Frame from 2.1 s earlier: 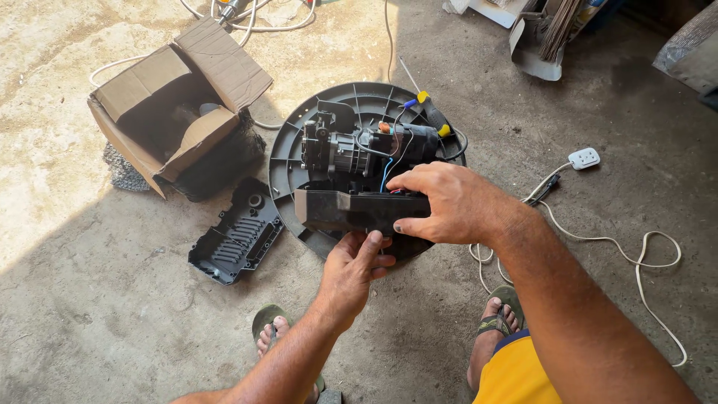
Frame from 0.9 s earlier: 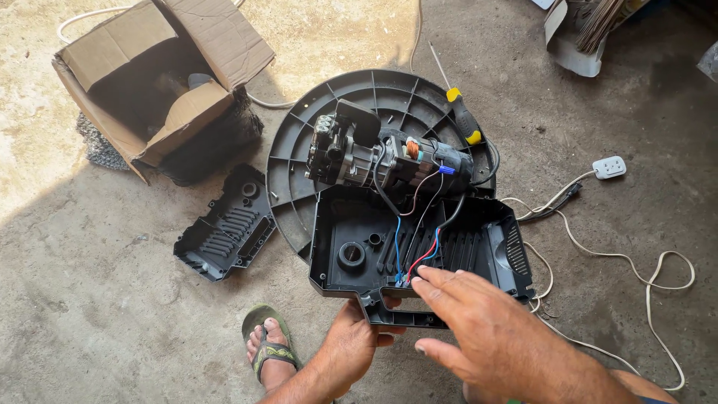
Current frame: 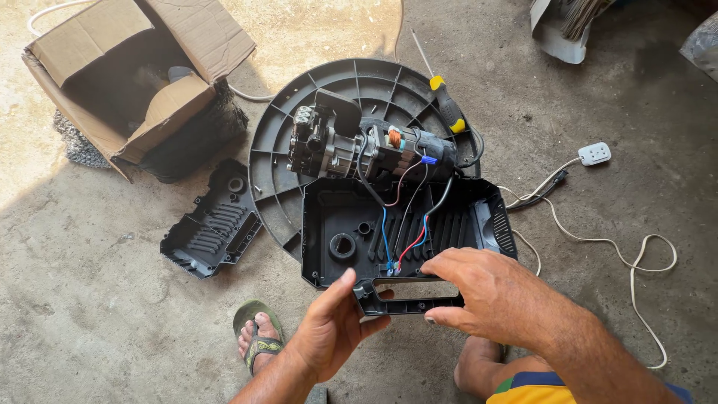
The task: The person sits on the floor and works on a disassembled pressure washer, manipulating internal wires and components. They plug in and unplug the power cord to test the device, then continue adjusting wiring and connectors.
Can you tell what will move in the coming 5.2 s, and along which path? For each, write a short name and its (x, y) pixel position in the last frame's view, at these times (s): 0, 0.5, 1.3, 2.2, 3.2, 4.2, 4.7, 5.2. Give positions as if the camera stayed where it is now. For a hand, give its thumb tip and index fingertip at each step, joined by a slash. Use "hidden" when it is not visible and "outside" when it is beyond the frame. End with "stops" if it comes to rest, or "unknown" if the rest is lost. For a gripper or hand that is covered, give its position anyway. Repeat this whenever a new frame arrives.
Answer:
black plastic housing half with handle: (406, 238) (401, 236) (401, 236) (407, 246) (419, 249) (418, 253) (422, 254) (433, 248)
motor and pump assembly: (372, 149) (372, 149) (372, 149) (371, 159) (373, 158) (355, 155) (359, 157) (359, 160)
left hand: (348, 270)/(379, 278) (361, 270)/(378, 282) (366, 267)/(383, 280) (395, 318)/(373, 357) (405, 321)/(375, 340) (404, 308)/(377, 324) (407, 308)/(382, 312) (363, 191)/(360, 188)
right hand: (430, 323)/(425, 275) (423, 194)/(435, 172) (426, 164)/(428, 151) (432, 186)/(432, 135) (423, 187)/(426, 124) (402, 178)/(419, 107) (407, 185)/(434, 95) (407, 189)/(417, 130)

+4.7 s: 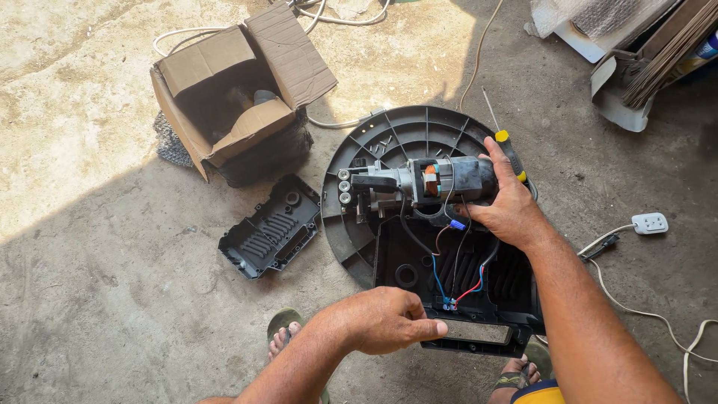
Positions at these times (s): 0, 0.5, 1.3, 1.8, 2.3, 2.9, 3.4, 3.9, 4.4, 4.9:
motor and pump assembly: (415, 183) (413, 186) (421, 189) (397, 188) (411, 182) (418, 174) (439, 188) (463, 192) stops
left hand: (444, 326)/(415, 328) (420, 213)/(414, 209) (431, 170)/(431, 173) (489, 220)/(480, 216) (481, 239)/(482, 206) (466, 224)/(461, 187) (476, 224)/(463, 187) (524, 335)/(531, 302) outside/(395, 384) (498, 369)/(513, 380)
right hand: (453, 214)/(491, 138) (454, 218)/(470, 166) (448, 222)/(464, 170) (471, 193)/(457, 184) (478, 195)/(466, 185) (503, 205)/(492, 178) (586, 235)/(575, 214) outside (536, 389)/(530, 380) (571, 278)/(573, 276)

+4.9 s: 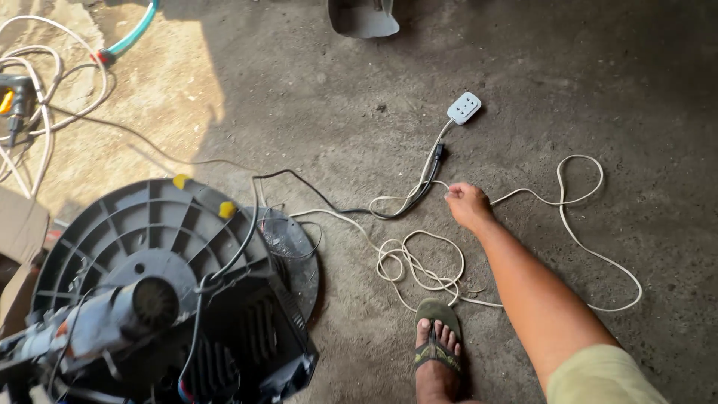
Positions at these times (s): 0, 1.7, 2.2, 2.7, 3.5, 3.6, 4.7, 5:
black plastic housing half with handle: (213, 353) (218, 352) outside outside (231, 352) (229, 350) (187, 397) outside
black power cord with plug: (439, 155) hidden hidden hidden (467, 113) (462, 112) (362, 222) (362, 222)
white extension socket with cord: (464, 108) hidden hidden hidden (456, 111) (453, 111) (356, 241) (356, 241)
left hand: (428, 329)/(450, 326) (422, 319)/(432, 336) outside (310, 380)/(333, 376) (422, 325)/(438, 335) (423, 325)/(438, 335) outside outside

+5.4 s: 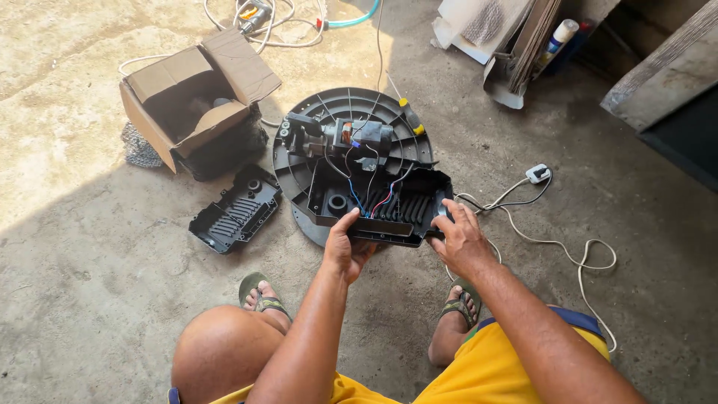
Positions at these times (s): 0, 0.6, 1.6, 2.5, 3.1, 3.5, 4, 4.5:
black plastic housing half with handle: (379, 202) (394, 196) stops
left hand: (356, 212)/(363, 220) (372, 210)/(372, 214) (369, 207)/(372, 213) (370, 207)/(370, 213) (371, 209)/(371, 215) (370, 207)/(376, 212) (367, 208)/(378, 214) (368, 208)/(366, 210)

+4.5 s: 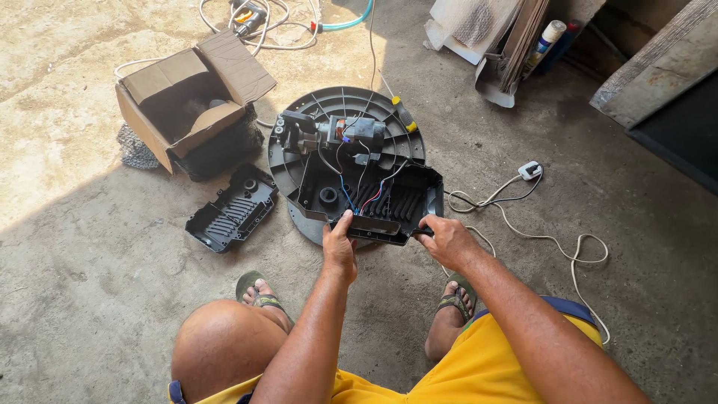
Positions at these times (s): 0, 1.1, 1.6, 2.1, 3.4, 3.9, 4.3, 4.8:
left hand: (346, 213)/(344, 216) (346, 214)/(356, 220) (342, 212)/(353, 217) (341, 212)/(351, 217) (349, 209)/(357, 214) (346, 206)/(362, 212) stops
right hand: (420, 237)/(423, 228) (420, 239)/(423, 230) (420, 239)/(422, 231) (418, 239)/(417, 232) (429, 227)/(424, 213) (430, 226)/(429, 218) (426, 227)/(426, 221) (425, 229)/(426, 227)

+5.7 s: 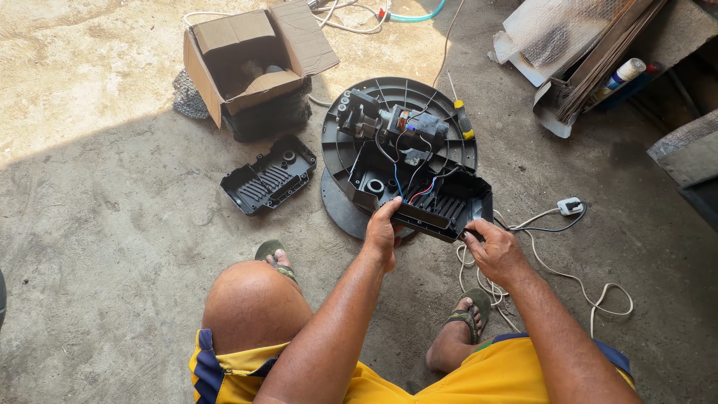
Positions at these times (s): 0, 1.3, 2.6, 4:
left hand: (395, 201)/(404, 211) (392, 202)/(401, 212) (383, 194)/(392, 203) (387, 211)/(387, 214)
right hand: (465, 236)/(465, 234) (463, 238)/(463, 237) (463, 228)/(461, 229) (466, 239)/(469, 219)

